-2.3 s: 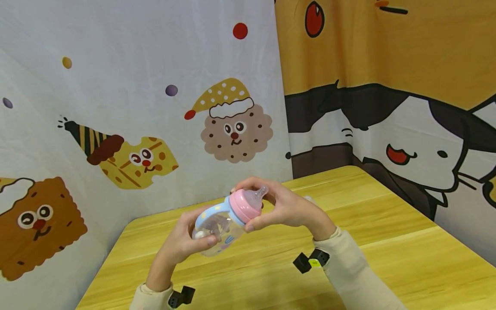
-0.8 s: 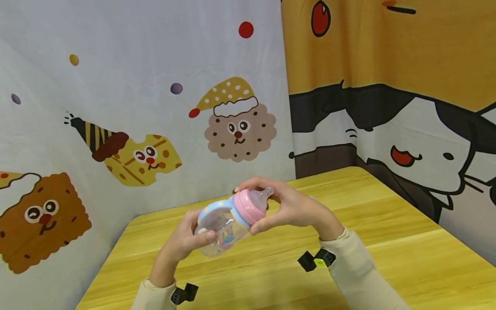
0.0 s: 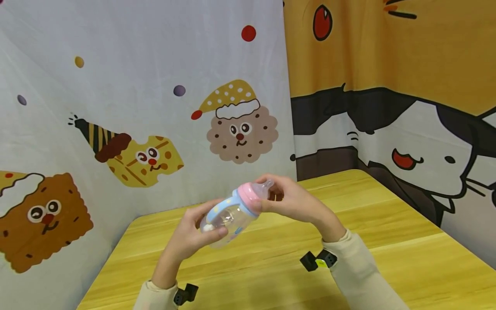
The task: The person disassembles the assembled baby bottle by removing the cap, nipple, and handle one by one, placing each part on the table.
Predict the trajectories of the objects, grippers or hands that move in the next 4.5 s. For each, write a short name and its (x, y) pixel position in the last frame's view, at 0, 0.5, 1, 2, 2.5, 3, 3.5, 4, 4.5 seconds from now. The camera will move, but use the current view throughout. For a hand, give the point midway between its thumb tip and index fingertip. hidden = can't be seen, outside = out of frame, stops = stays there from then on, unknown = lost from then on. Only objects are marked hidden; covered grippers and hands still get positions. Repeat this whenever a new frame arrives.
right hand: (252, 199) (257, 198) (255, 200) (254, 204) (254, 207) stops

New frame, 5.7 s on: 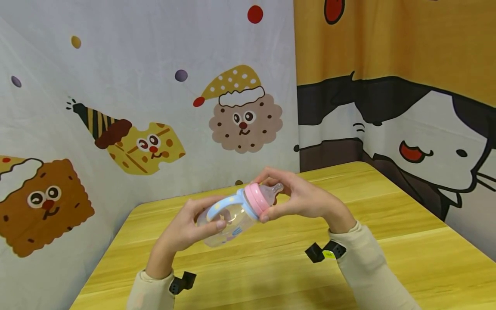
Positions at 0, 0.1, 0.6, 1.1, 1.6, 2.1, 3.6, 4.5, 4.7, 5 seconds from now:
right hand: (257, 204) (257, 205) (257, 205) (258, 202) (260, 178) (271, 188) (261, 199) stops

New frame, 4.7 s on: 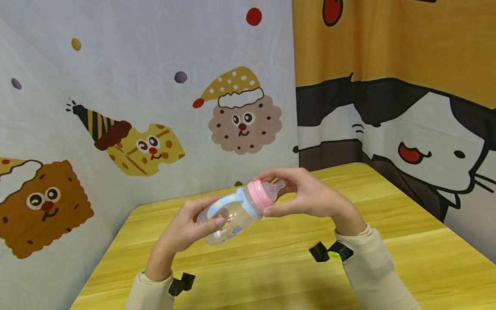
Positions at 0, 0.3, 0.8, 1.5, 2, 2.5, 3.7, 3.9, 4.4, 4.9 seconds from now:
clear baby bottle with blue handles: (226, 217) (225, 216) (223, 216) (220, 215) stops
left hand: (229, 211) (229, 212) (226, 212) (223, 209) (222, 208) stops

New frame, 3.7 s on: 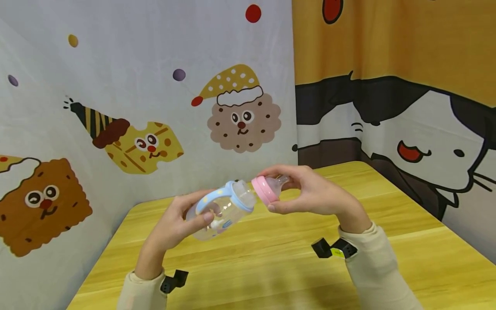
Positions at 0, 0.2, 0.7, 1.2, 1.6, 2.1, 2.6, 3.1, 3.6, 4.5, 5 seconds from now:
clear baby bottle with blue handles: (218, 211) (216, 211) (215, 211) (216, 211) (213, 210) (212, 210) (211, 210) (210, 210) (209, 209) (207, 209) (204, 207)
left hand: (218, 207) (217, 206) (216, 206) (217, 206) (215, 205) (213, 204) (210, 205) (210, 205) (209, 204) stops

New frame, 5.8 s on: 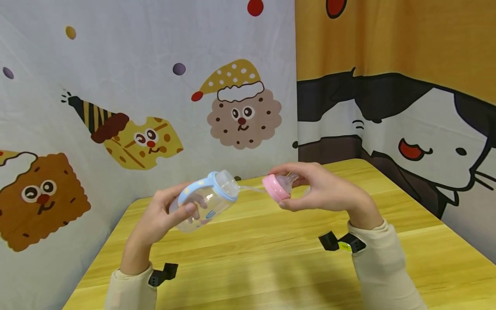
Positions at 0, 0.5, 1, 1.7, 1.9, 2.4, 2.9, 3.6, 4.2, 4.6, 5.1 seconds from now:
pink nipple ring with weighted straw: (278, 187) (282, 183) (288, 179) (295, 175) (296, 175) (298, 175) (302, 174) (305, 173) stops
right hand: (277, 191) (281, 187) (287, 184) (293, 180) (295, 179) (296, 180) (300, 179) (304, 178) (303, 182) stops

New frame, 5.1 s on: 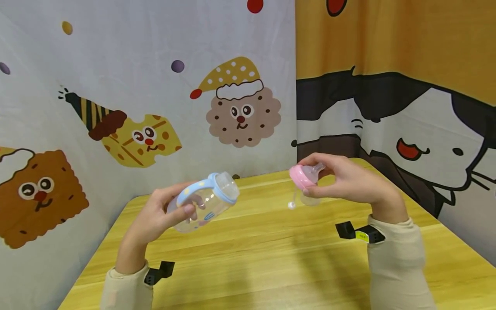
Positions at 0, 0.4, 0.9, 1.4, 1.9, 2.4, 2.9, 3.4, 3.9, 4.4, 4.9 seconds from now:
clear baby bottle with blue handles: (201, 203) (202, 203) (203, 202) (200, 195) (193, 190) (188, 185) (186, 183) (187, 183) (188, 183) (190, 183) (192, 183)
pink nipple ring with weighted straw: (305, 177) (301, 182) (299, 188) (298, 189) (298, 187) (299, 186) (299, 186) (302, 188) (302, 192) (297, 189) (292, 188)
left hand: (200, 198) (201, 199) (201, 197) (197, 190) (189, 186) (186, 185) (184, 184) (185, 184) (184, 185) (187, 185) (189, 183)
right hand: (303, 182) (300, 187) (299, 193) (297, 193) (296, 190) (298, 189) (297, 188) (301, 192) (300, 196) (295, 193) (291, 191)

